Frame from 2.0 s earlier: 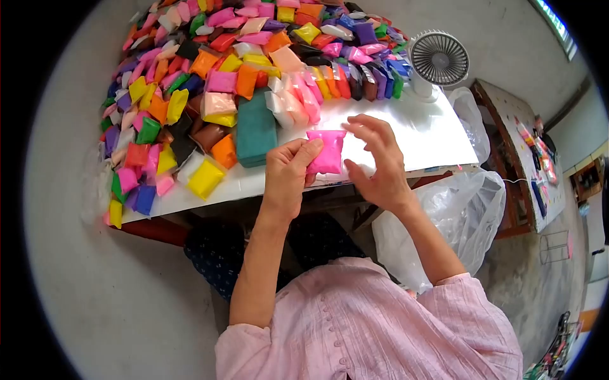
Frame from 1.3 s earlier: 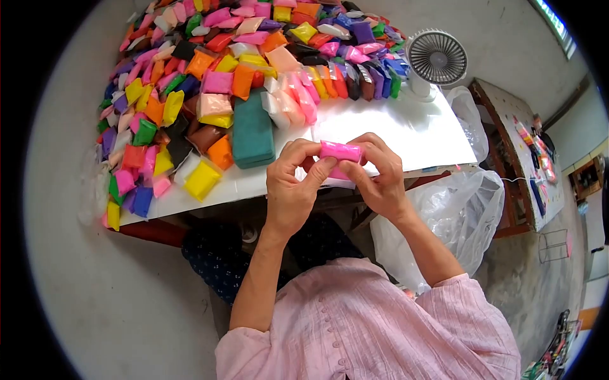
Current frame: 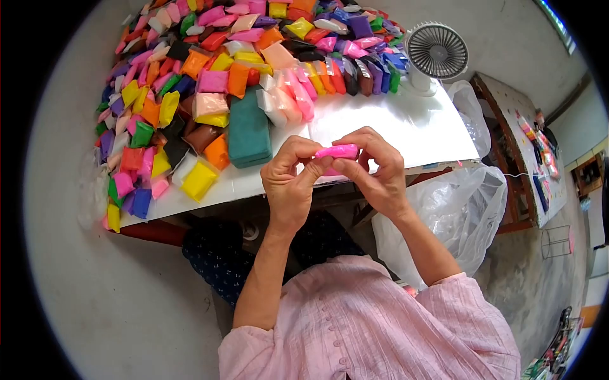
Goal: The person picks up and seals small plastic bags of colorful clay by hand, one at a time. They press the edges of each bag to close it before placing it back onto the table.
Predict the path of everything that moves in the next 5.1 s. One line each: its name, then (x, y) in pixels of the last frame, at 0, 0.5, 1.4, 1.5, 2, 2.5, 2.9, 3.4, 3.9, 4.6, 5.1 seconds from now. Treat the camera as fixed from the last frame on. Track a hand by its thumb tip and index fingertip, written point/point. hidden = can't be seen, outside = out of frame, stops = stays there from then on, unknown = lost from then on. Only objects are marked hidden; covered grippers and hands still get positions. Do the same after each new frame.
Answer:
bright pink clay bag: (337, 155) (332, 150) (325, 150) (325, 150) (331, 147) (327, 140) (339, 137) (334, 141) (330, 101) (312, 93) (313, 93)
left hand: (332, 157)/(327, 157) (330, 162)/(317, 163) (325, 163)/(315, 169) (325, 164)/(315, 172) (324, 167)/(320, 174) (338, 155)/(320, 132) (337, 157)/(325, 136) (329, 160)/(326, 126) (319, 150)/(313, 124) (318, 150)/(318, 141) (319, 148)/(319, 142)
right hand: (335, 163)/(338, 150) (343, 158)/(344, 146) (339, 163)/(354, 162) (342, 162)/(353, 162) (347, 161)/(355, 166) (349, 161)/(351, 153) (329, 160)/(347, 125) (328, 162)/(336, 133) (330, 118)/(326, 91) (319, 113)/(320, 90) (321, 112)/(322, 95)

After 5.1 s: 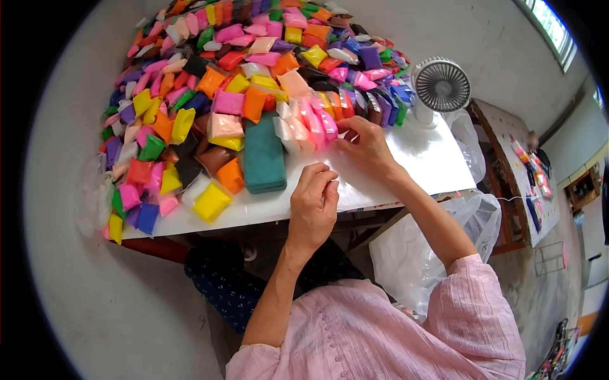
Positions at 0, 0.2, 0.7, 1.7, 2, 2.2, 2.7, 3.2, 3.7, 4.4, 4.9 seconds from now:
yellow clay bag: (211, 202) (211, 202) (211, 202) (214, 201) (213, 206) (239, 198) (351, 147) (355, 153) (358, 149) (362, 163) (362, 166)
left hand: (335, 180)/(335, 175) (334, 181)/(335, 175) (334, 182)/(335, 177) (206, 206)/(195, 204) (220, 212)/(198, 209) (248, 212)/(216, 200) (351, 164)/(344, 152) (356, 160)/(353, 158) (359, 160)/(354, 154) (359, 169)/(352, 164) (357, 170)/(352, 165)
right hand: (334, 144)/(336, 127) (333, 143)/(336, 126) (347, 166)/(353, 158) (344, 171)/(352, 168) (344, 174)/(351, 171) (322, 186)/(324, 175) (356, 154)/(353, 146) (362, 149)/(357, 153) (370, 147)/(362, 147) (362, 161)/(363, 162) (361, 168)/(364, 166)

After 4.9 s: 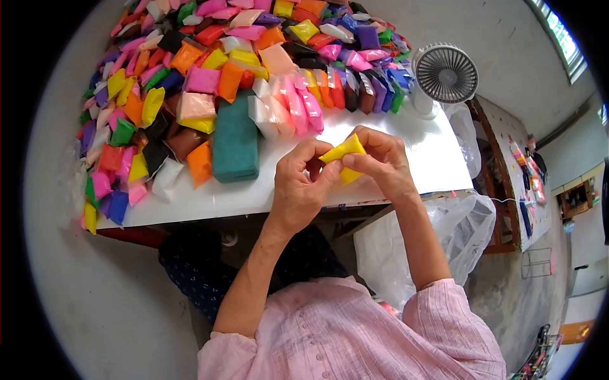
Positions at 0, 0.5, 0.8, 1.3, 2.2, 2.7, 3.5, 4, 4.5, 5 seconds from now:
yellow clay bag: (346, 157) (347, 159) (340, 148) (345, 156) (346, 158) (340, 146) (341, 149) (356, 155) (344, 153) (346, 165)
left hand: (339, 162)/(334, 155) (341, 162)/(335, 156) (334, 153)/(330, 149) (344, 159)/(337, 152) (341, 159)/(336, 158) (333, 150)/(329, 150) (334, 150)/(335, 145) (348, 160)/(341, 154) (336, 149)/(340, 148) (332, 155)/(327, 160)
right hand: (344, 160)/(349, 157) (347, 147)/(356, 158) (341, 155)/(339, 151) (339, 158)/(346, 153) (347, 143)/(353, 156) (350, 141)/(344, 138) (364, 136)/(362, 123) (363, 127)/(356, 137) (343, 141)/(347, 150) (344, 149)/(350, 153)

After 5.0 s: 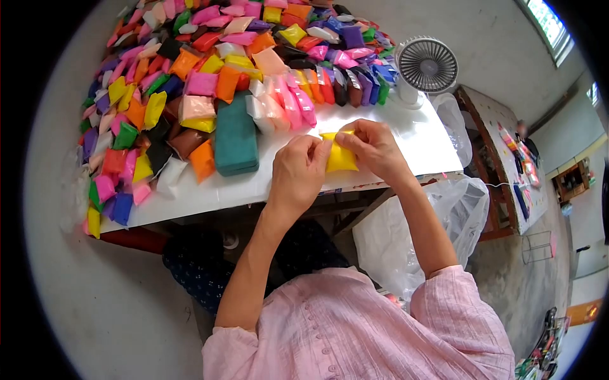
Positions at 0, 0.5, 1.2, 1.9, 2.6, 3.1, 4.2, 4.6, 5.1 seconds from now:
yellow clay bag: (340, 152) (339, 158) (337, 156) (339, 154) (343, 149) (344, 108) (317, 103) stops
left hand: (326, 143)/(322, 149) (331, 177)/(323, 168) (330, 171)/(326, 170) (330, 172)/(327, 175) (329, 176)/(325, 169) (304, 163)/(300, 151) (300, 170)/(299, 162) (257, 163)/(258, 157) (196, 178)/(196, 149)
right hand: (337, 138)/(342, 142) (355, 174)/(366, 165) (349, 174)/(362, 171) (352, 172)/(364, 178) (351, 157)/(344, 148) (340, 118)/(351, 113) (326, 121)/(333, 107) (335, 119)/(339, 110) (334, 120)/(338, 115)

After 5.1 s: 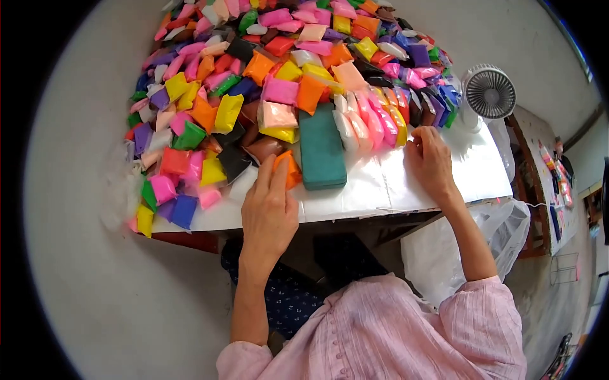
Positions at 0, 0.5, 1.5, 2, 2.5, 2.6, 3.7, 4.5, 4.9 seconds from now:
orange clay bag: (288, 170) (292, 177) (291, 178) (408, 164) (403, 170) (405, 173) (419, 168) stops
left hand: (283, 191)/(283, 161) (296, 191)/(288, 163) (311, 187)/(282, 155) (420, 192)/(399, 137) (407, 166)/(406, 162) (408, 166)/(409, 166) (414, 172)/(408, 156) (419, 184)/(417, 176) (415, 178)/(413, 172)
right hand: (412, 143)/(416, 138) (412, 145)/(414, 139) (422, 151)/(424, 150) (419, 178)/(413, 169) (418, 168)/(412, 171) (416, 167)/(413, 174) (427, 171)/(436, 166) (422, 178)/(426, 175) (425, 167)/(423, 169)

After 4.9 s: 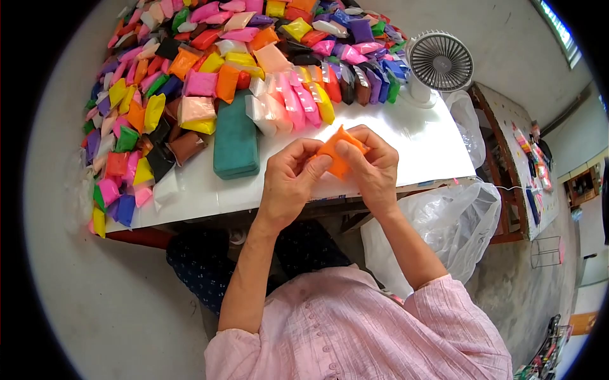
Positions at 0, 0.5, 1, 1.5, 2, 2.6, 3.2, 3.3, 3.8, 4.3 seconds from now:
orange clay bag: (341, 151) (340, 147) (340, 151) (340, 150) (337, 146) (325, 153) (321, 154) (320, 155) (316, 141) (339, 148)
left hand: (328, 158)/(330, 151) (328, 157)/(329, 149) (330, 159)/(332, 153) (328, 157)/(331, 154) (326, 155)/(325, 146) (313, 136)/(331, 137) (314, 145)/(324, 137) (314, 145)/(323, 139) (320, 152)/(317, 138) (329, 175)/(322, 141)
right hand: (337, 143)/(339, 147) (340, 142)/(341, 148) (347, 140)/(345, 150) (332, 149)/(336, 146) (333, 146)/(332, 135) (338, 170)/(328, 141) (325, 153)/(329, 137) (324, 151)/(327, 141) (326, 139)/(335, 127) (336, 141)/(329, 132)

